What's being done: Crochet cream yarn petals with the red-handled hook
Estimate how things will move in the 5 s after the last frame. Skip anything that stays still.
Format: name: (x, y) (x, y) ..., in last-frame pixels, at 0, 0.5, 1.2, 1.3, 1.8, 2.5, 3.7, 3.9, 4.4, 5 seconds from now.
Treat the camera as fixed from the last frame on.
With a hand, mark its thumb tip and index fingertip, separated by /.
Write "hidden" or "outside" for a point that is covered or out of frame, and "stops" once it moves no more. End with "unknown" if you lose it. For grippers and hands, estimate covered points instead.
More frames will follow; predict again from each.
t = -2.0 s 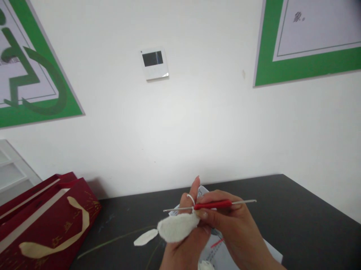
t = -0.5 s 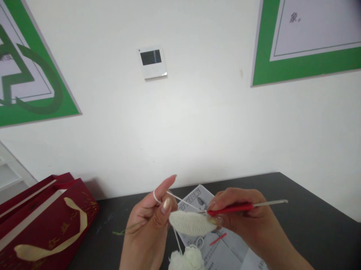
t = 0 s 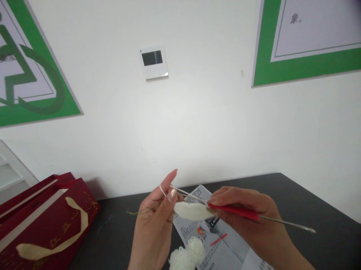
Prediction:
red-handled crochet hook: (235, 211) (236, 217) (235, 214) (233, 219) (229, 220) (221, 197) (216, 190) (219, 205) (232, 195) (284, 169)
cream crocheted petal on green wire: (193, 211) (197, 211) (188, 207) (184, 207) (183, 206) (180, 205) (172, 203) (180, 202) (194, 195) (244, 161)
left hand: (175, 187)/(174, 172) (185, 201)/(174, 175) (193, 197)/(168, 171) (195, 198)/(167, 172) (188, 196)/(167, 172) (198, 199)/(163, 170) (186, 198)/(156, 167) (195, 196)/(162, 169) (197, 206)/(189, 172) (170, 208)/(175, 199)
right hand: (211, 209)/(212, 208) (215, 214)/(209, 211) (209, 208)/(213, 209) (207, 210)/(209, 210) (205, 211)/(208, 211) (214, 197)/(208, 194) (214, 186)/(207, 184) (202, 202)/(202, 195) (207, 193)/(210, 190) (262, 169)/(257, 162)

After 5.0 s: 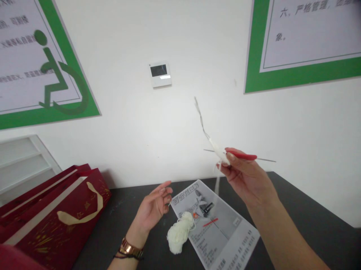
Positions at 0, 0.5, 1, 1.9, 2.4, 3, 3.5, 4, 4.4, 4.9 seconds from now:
red-handled crochet hook: (241, 155) (348, 70) (306, 95) outside (336, 99) (237, 172) (201, 170) (215, 160) stops
cream crocheted petal on green wire: (219, 151) (300, 46) (252, 93) outside (308, 87) (229, 174) (190, 176) (210, 155) (218, 153) (221, 155)
ball of cream yarn: (180, 232) (163, 193) (219, 234) (165, 198) (147, 191) (162, 200) (175, 193) (193, 200) (184, 205) (183, 203)
left hand: (170, 191)/(174, 186) (169, 188)/(169, 184) (170, 191)/(172, 186) (170, 189)/(176, 187) (150, 177)/(156, 173) (165, 185)/(172, 185) (173, 177)/(180, 177) (192, 191)/(199, 177) (185, 189)/(193, 184) (181, 188)/(185, 180)
right hand: (227, 155)/(228, 152) (303, 67)/(316, 60) (265, 94)/(277, 89) outside unknown

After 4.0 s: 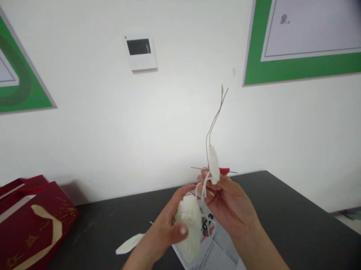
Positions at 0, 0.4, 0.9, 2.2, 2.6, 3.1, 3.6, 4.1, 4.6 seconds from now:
red-handled crochet hook: (222, 171) (218, 168) (219, 172) (215, 175) (217, 175) (220, 171) (223, 172) (222, 171) (218, 172)
cream crocheted petal on green wire: (214, 164) (226, 162) (232, 165) (230, 166) (232, 166) (235, 162) (242, 162) (241, 161) (234, 163)
ball of cream yarn: (189, 227) (176, 235) (175, 236) (198, 251) (200, 241) (200, 230) (203, 225) (204, 224) (202, 221)
left hand: (188, 219)/(196, 191) (177, 212)/(189, 204) (171, 214)/(177, 202) (193, 223)/(197, 223) (192, 216)/(191, 218) (187, 212)/(188, 211) (185, 214)/(190, 216) (184, 217)/(191, 218) (182, 226)/(188, 225)
right hand: (209, 173)/(212, 173) (216, 175)/(218, 170) (220, 186)/(223, 174) (216, 185)/(219, 174) (216, 187)/(221, 176) (219, 182)/(225, 171) (221, 184)/(229, 173) (223, 184)/(229, 173) (219, 181)/(223, 172)

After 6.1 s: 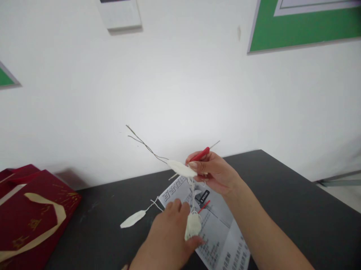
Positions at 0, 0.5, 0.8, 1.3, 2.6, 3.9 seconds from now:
red-handled crochet hook: (199, 156) (213, 147) (215, 145) (219, 153) (205, 158) (215, 157)
cream crocheted petal on green wire: (182, 169) (193, 160) (202, 151) (216, 164) (189, 178) (218, 180)
ball of cream yarn: (193, 227) (165, 220) (148, 205) (159, 202) (188, 202) hidden
left hand: (197, 241)/(192, 219) (170, 199)/(175, 192) (153, 174)/(165, 177) (162, 169)/(173, 178) (175, 185)/(185, 173) unknown
right hand: (188, 164)/(186, 164) (202, 156)/(203, 151) (207, 148)/(204, 148) (211, 160)/(206, 161) (196, 170)/(192, 168) (208, 171)/(208, 168)

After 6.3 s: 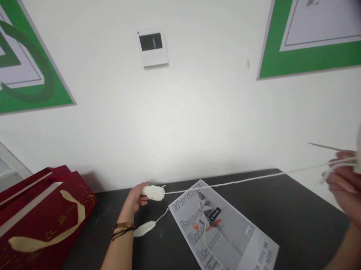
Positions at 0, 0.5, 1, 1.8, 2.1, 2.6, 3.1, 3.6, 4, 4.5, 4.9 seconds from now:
red-handled crochet hook: hidden (222, 175) (215, 200) (222, 191) (228, 193) (227, 189) (213, 205) (214, 191) (219, 188) (225, 184) (220, 196)
cream crocheted petal on green wire: hidden (193, 186) (187, 204) (196, 199) (197, 200) (197, 197) (187, 203) (196, 206) (198, 206) (202, 217) (194, 228)

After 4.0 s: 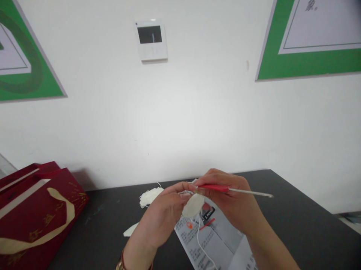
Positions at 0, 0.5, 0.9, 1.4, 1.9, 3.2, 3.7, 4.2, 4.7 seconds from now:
red-handled crochet hook: (214, 188) (221, 184) (216, 197) (218, 202) (217, 205) (233, 200) (211, 211) (207, 204) (212, 209)
cream crocheted petal on green wire: (193, 206) (197, 218) (188, 230) (185, 235) (180, 219) (180, 215) (183, 214) (181, 201) (175, 204)
left hand: (192, 194)/(199, 190) (180, 197)/(176, 217) (174, 176)/(185, 182) (170, 179)/(175, 185) (162, 197)/(160, 176) (158, 210)/(166, 193) (184, 213)/(186, 179) (195, 197)/(189, 171) (185, 196)/(180, 174)
right hand: (196, 187)/(193, 188) (199, 192)/(200, 191) (192, 204)/(192, 204) (193, 207)/(193, 205) (192, 204)/(186, 202) (202, 199)/(200, 199) (195, 206)/(187, 212) (199, 197)/(185, 197) (195, 204)/(184, 196)

